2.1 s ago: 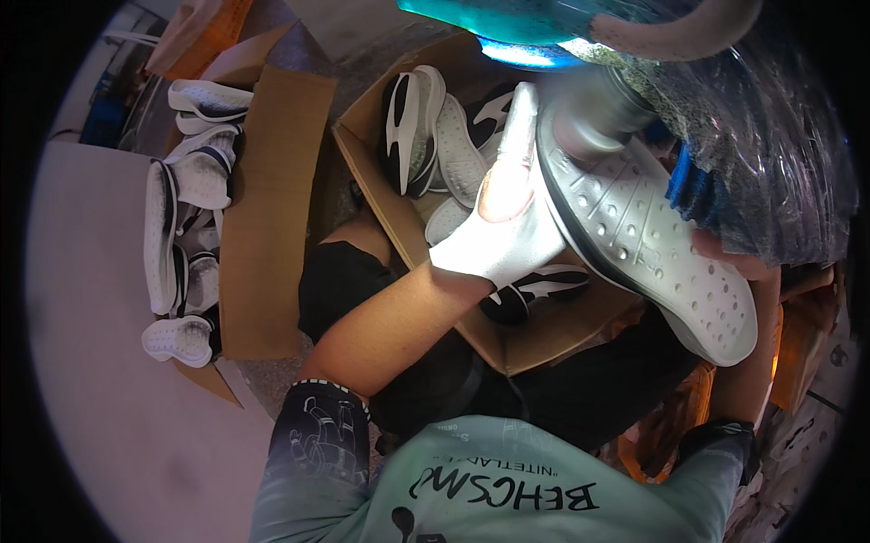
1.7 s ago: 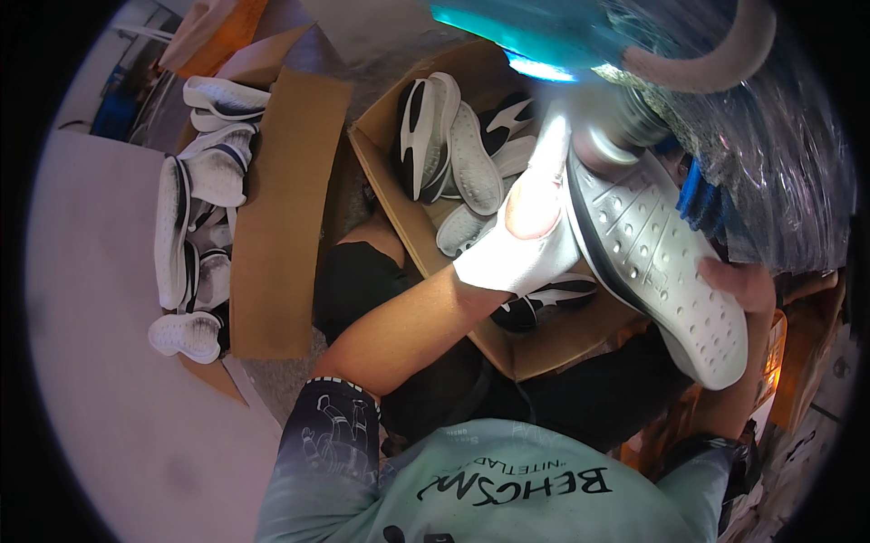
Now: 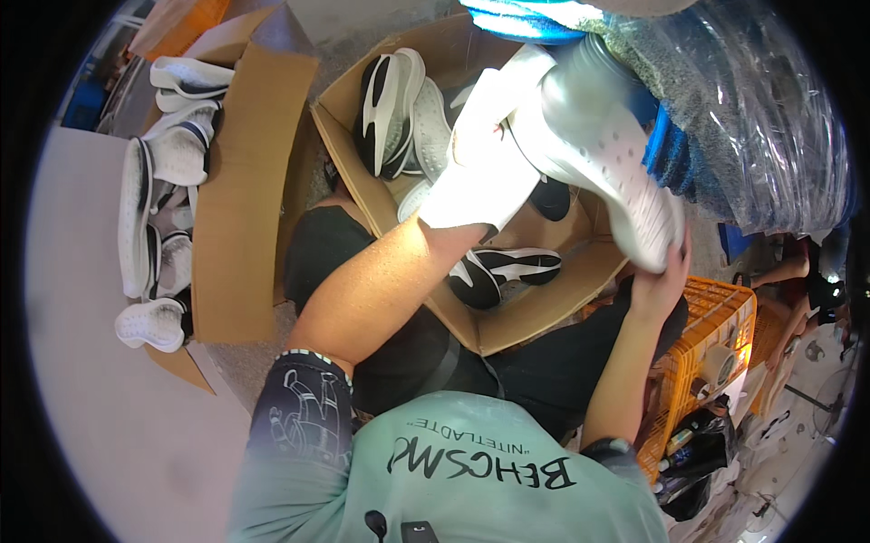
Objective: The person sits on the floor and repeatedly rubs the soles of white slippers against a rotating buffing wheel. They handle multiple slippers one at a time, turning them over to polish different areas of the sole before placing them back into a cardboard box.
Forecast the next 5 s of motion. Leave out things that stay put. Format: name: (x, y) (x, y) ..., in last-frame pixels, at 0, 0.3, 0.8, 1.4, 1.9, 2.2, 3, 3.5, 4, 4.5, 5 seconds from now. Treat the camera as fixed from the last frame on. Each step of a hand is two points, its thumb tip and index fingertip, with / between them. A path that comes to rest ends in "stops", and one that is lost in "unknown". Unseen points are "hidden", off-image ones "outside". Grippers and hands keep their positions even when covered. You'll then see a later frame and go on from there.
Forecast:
white and black shoe sole: (605, 160) (571, 224) (554, 149) (512, 81) (512, 88) (536, 148) (485, 155) (175, 68) (173, 97) stops
white and black shoe sole: (518, 266) (518, 266) (518, 266) (518, 266) (518, 266) (518, 266) (519, 266) (519, 266) (538, 228) (511, 242) (581, 278)
left hand: (547, 104)/(550, 66) (530, 101)/(551, 76) (542, 78)/(547, 51) (470, 20)/(479, 17) (479, 32)/(493, 37) (536, 144)/(559, 154) (482, 159)/(488, 125) (208, 84)/(216, 79) (485, 170)/(474, 171) (480, 132)/(496, 124) (514, 121)/(557, 112)
right hand: (674, 244)/(679, 220) (573, 362)/(597, 302) (608, 267)/(612, 195) (578, 153)/(575, 109) (577, 175)/(583, 115) (595, 292)/(617, 203) (516, 257)/(539, 203) (537, 260)/(536, 231) (557, 241)/(566, 222) (546, 242)/(531, 198) (657, 287)/(593, 247)

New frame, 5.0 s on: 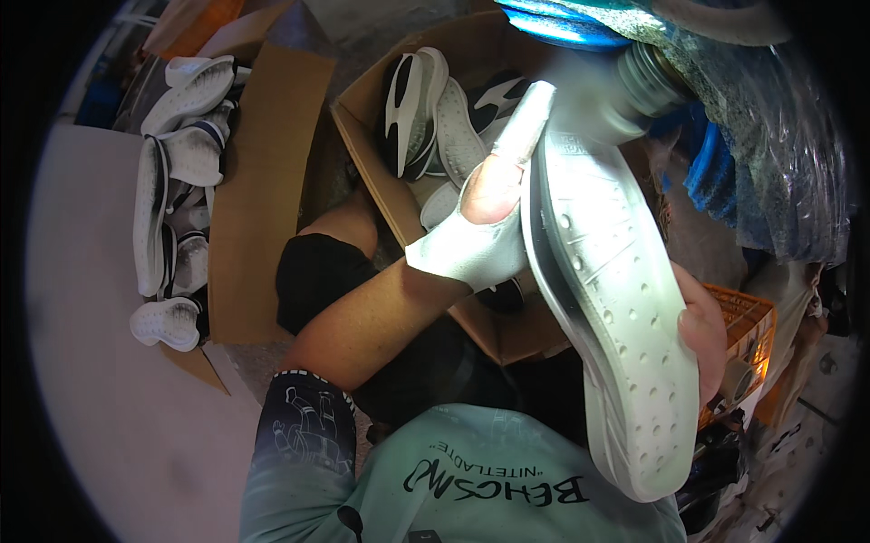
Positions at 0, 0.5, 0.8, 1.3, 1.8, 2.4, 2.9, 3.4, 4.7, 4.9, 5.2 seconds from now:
white and black shoe sole: (612, 299) (625, 308) (603, 276) (643, 230) (658, 247) (636, 240) (589, 154) (627, 138) (546, 88) (535, 78) (536, 80)
left hand: (546, 129)/(590, 119) (544, 164)/(601, 103) (501, 88)/(566, 89) (526, 74)/(617, 94) (544, 80)/(640, 99) (553, 85)/(616, 102) (555, 102)/(542, 42) (596, 118)/(590, 76) (516, 24)/(541, 12) (492, 18)/(511, 13) (467, 20)/(484, 18)
right hand: (687, 310)/(624, 264) (704, 311)/(637, 269) (693, 307)/(616, 247) (686, 237)/(689, 187) (698, 252)/(698, 202) (668, 206)/(655, 176) (647, 109)/(639, 88) (711, 190)/(706, 169) (638, 175)/(627, 126) (615, 164)/(610, 115) (600, 156)/(597, 105)

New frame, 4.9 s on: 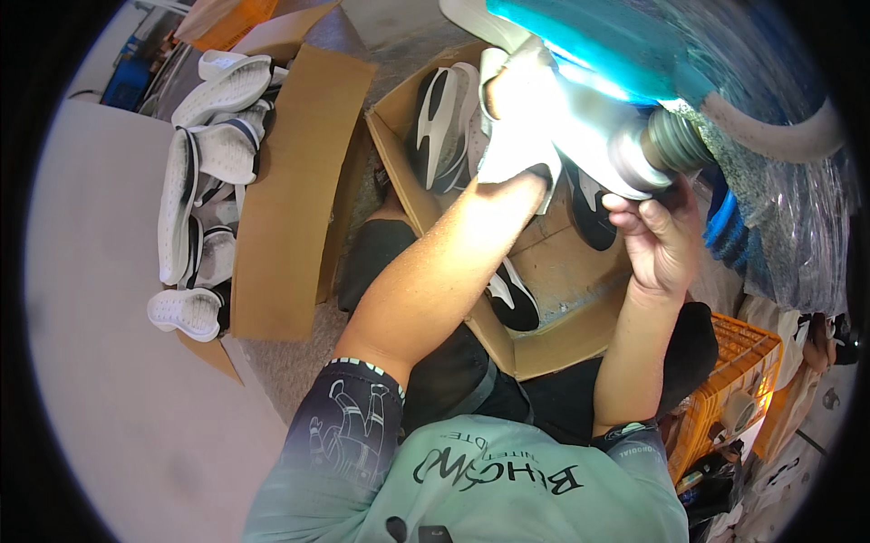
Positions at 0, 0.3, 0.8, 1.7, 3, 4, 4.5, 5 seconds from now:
white and black shoe sole: (571, 111) (572, 111) (589, 191) (529, 177) (213, 89) stops
white and black shoe sole: (510, 295) (510, 295) (510, 295) (510, 295) (596, 297) (641, 342) (625, 333) (663, 271)
left hand: (535, 49)/(553, 44) (509, 48)/(526, 47) (595, 195)/(619, 205) (532, 184)/(533, 143) (570, 319)/(602, 281) (577, 167)/(591, 145) (565, 157)/(591, 135) (545, 108)/(637, 127)
right hand: (641, 204)/(639, 153) (627, 197)/(628, 144) (635, 334)/(659, 257) (563, 279)/(588, 232) (627, 266)/(599, 277) (717, 364)/(669, 292) (702, 364)/(650, 279) (712, 256)/(718, 216)

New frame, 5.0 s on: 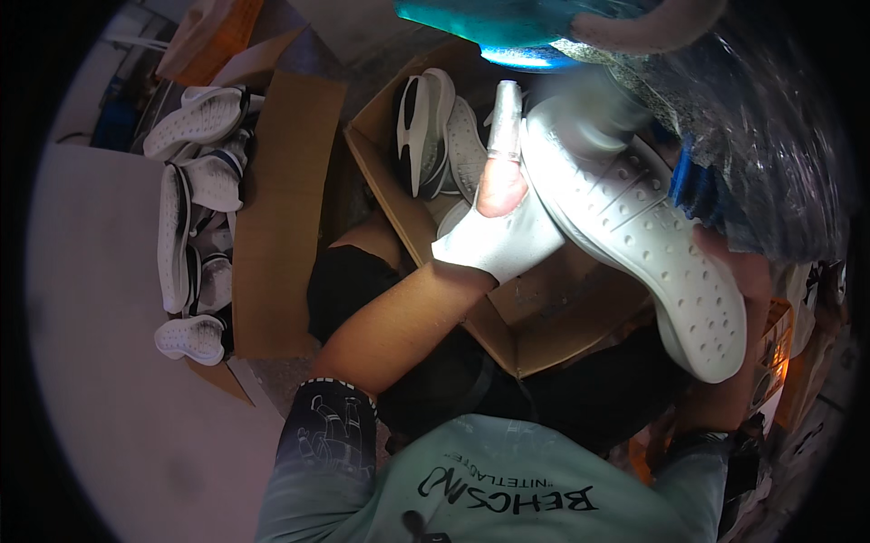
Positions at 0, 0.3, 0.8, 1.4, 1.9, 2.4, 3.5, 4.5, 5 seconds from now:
white and black shoe sole: (639, 242) (662, 241) (638, 258) (587, 194) (595, 143) (608, 241) (538, 109) (521, 234) (490, 169)
left hand: (497, 97)/(594, 100) (532, 116)/(615, 109) (559, 112)/(614, 106) (551, 125)/(540, 74) (544, 101)/(552, 69) (588, 153)/(586, 105) (489, 42)/(497, 36) (410, 128)/(453, 114) (486, 165)/(483, 128)
right hand: (700, 224)/(702, 182) (718, 219)/(718, 179) (690, 263)/(674, 215) (645, 143)/(630, 120) (671, 116)/(664, 96) (631, 364)/(652, 312) (622, 179)/(617, 131) (624, 349)/(624, 276) (572, 275)/(578, 218)

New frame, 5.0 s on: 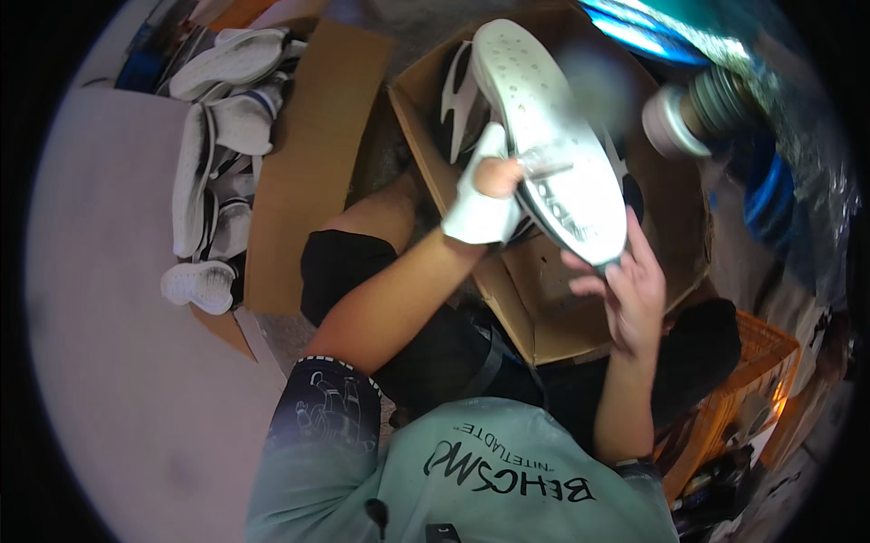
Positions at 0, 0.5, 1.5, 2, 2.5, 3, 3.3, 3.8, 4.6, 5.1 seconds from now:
white and black shoe sole: (552, 147) (192, 168) (180, 202) stops
white and black shoe sole: (628, 190) (621, 175) (590, 265) (668, 316) (671, 325) (662, 255) (706, 258) (704, 270) (655, 208) (661, 145)
left hand: (548, 141)/(548, 103) (203, 167)/(228, 147) (587, 123)/(605, 131) (601, 120)/(651, 119) (618, 115)/(654, 111) (567, 72)/(636, 92) (613, 84)/(695, 117) (628, 93)/(710, 120) (619, 105)/(632, 83) (648, 106)/(643, 55)
right hand: (614, 270)/(625, 214) (640, 203)/(656, 199) (630, 275)/(625, 221) (737, 325)/(672, 259) (748, 340)/(676, 267) (711, 260)/(690, 204) (739, 261)/(751, 221) (742, 279)/(740, 222) (706, 171)/(684, 133) (745, 145)/(732, 122)

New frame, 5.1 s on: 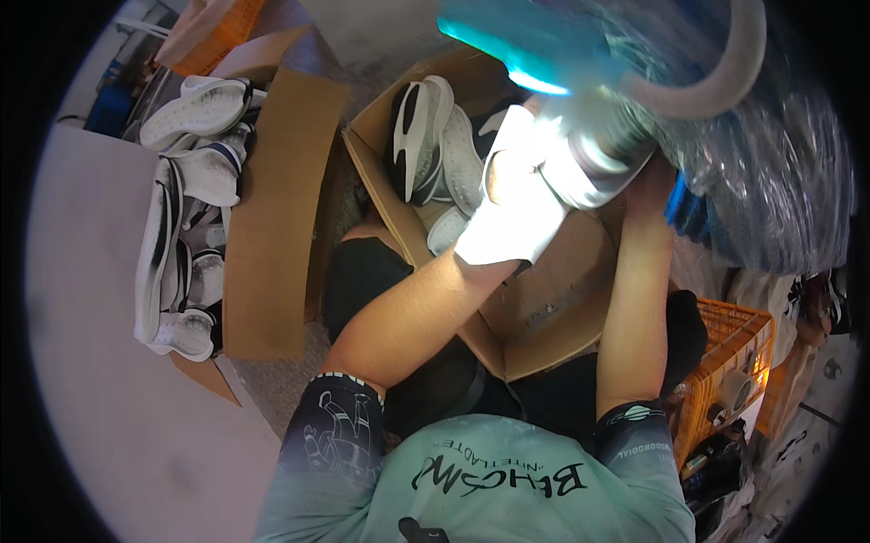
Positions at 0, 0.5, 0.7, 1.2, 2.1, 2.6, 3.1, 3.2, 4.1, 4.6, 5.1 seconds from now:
white and black shoe sole: (594, 163) (610, 252) (596, 263) (587, 172) (547, 145) (533, 229) (389, 107) (271, 76) (180, 162) stops
white and black shoe sole: (462, 160) (462, 160) (462, 160) (462, 160) (462, 160) (462, 160) (462, 160) (462, 160) (533, 219) (537, 284) (602, 316)
left hand: (569, 135)/(565, 86) (572, 168)/(581, 122) (572, 166)/(579, 128) (562, 104)/(561, 81) (504, 90)/(518, 91) (498, 160)/(539, 160) (404, 129)/(388, 103) (292, 98)/(279, 81) (533, 229)/(554, 170) (497, 149)/(521, 153) (544, 186)/(562, 133)
right hand: (681, 145)/(668, 125) (612, 373)/(646, 326) (597, 388)/(626, 323) (644, 261)/(628, 206) (611, 230)/(623, 165) (545, 373)/(590, 297) (515, 241)/(518, 219) (507, 235)/(510, 221) (576, 226)/(578, 201) (582, 280)/(575, 231) (683, 312)/(631, 259)

